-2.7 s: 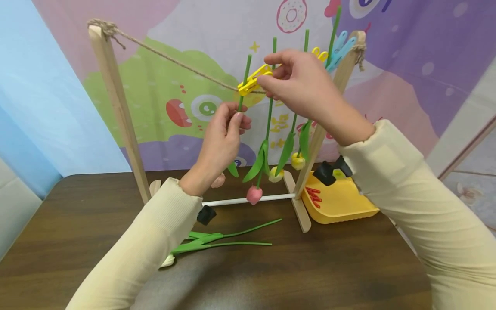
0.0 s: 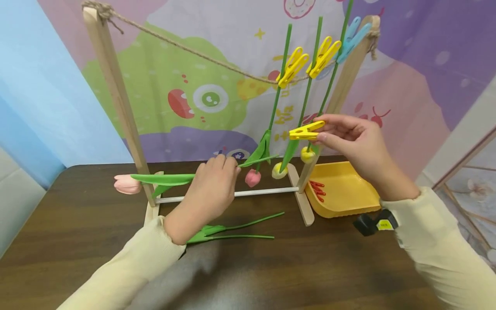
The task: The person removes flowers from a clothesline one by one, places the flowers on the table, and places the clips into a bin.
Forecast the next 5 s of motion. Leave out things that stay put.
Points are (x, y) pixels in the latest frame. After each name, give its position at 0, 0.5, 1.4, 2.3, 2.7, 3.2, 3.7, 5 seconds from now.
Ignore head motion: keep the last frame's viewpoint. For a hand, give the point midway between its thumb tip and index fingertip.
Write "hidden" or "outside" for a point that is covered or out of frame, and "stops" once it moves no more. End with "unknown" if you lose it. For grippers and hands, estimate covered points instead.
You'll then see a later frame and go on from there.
pale pink tulip: (186, 178) (189, 199) (190, 224) (194, 245) (197, 246) (195, 256) (198, 254) (198, 250)
yellow clothespin: (306, 131) (323, 161) (332, 181) (332, 192) (327, 195) (327, 199) (325, 200) (324, 202)
left hand: (233, 171) (228, 193) (229, 221) (233, 241) (233, 243) (229, 245) (229, 242) (227, 239)
right hand: (310, 130) (324, 160) (332, 178) (331, 187) (325, 191) (321, 196) (321, 201) (321, 203)

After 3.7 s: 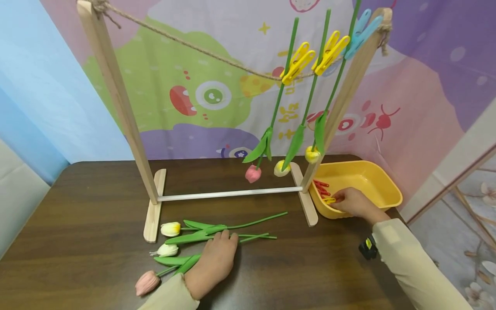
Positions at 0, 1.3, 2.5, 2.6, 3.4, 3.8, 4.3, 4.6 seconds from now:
pale pink tulip: (195, 258) (196, 254) (205, 259) stops
left hand: (230, 242) (228, 239) (229, 226) (230, 225) (231, 200) (234, 183) (242, 164) (248, 148)
right hand: (325, 201) (325, 203) (315, 185) (312, 186) (287, 194) (289, 161) (299, 121) (308, 92)

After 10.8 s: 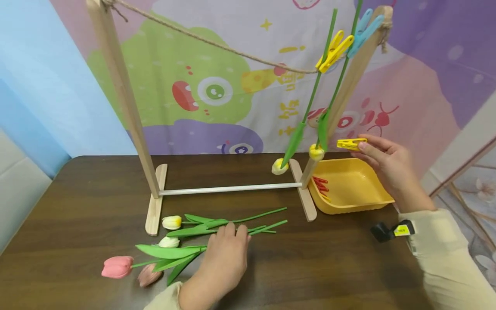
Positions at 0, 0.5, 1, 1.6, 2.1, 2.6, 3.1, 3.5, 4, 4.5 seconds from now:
deep pink tulip: (198, 249) (202, 271) (209, 271) (210, 278) (209, 281) (210, 280) (221, 276) stops
yellow clothespin: (351, 144) (341, 165) (336, 181) (332, 190) (331, 193) stops
left hand: (245, 234) (246, 254) (244, 262) (245, 261) (245, 260) (245, 260) (248, 249) (250, 225) (255, 177) (275, 128)
right hand: (350, 141) (340, 163) (334, 174) (328, 188) (328, 196) (327, 197) (328, 194) (332, 175) (348, 115) (346, 53)

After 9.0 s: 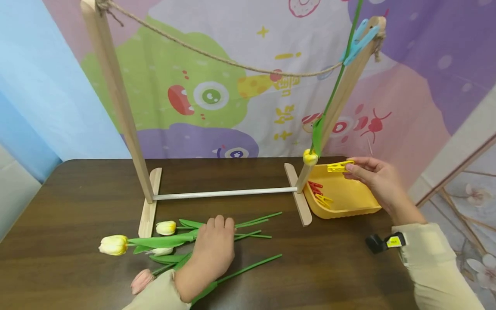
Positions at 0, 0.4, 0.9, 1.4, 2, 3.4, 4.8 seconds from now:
pale yellow tulip: (190, 236) (192, 251) (195, 257) (198, 255) (197, 256) (211, 257) (211, 257)
yellow clothespin: (340, 167) (336, 180) (331, 189) (329, 191) stops
left hand: (229, 229) (232, 240) (230, 248) (231, 249) (233, 250) (253, 204) unknown
right hand: (338, 164) (335, 176) (329, 182) (329, 185) (326, 190) (353, 123) unknown

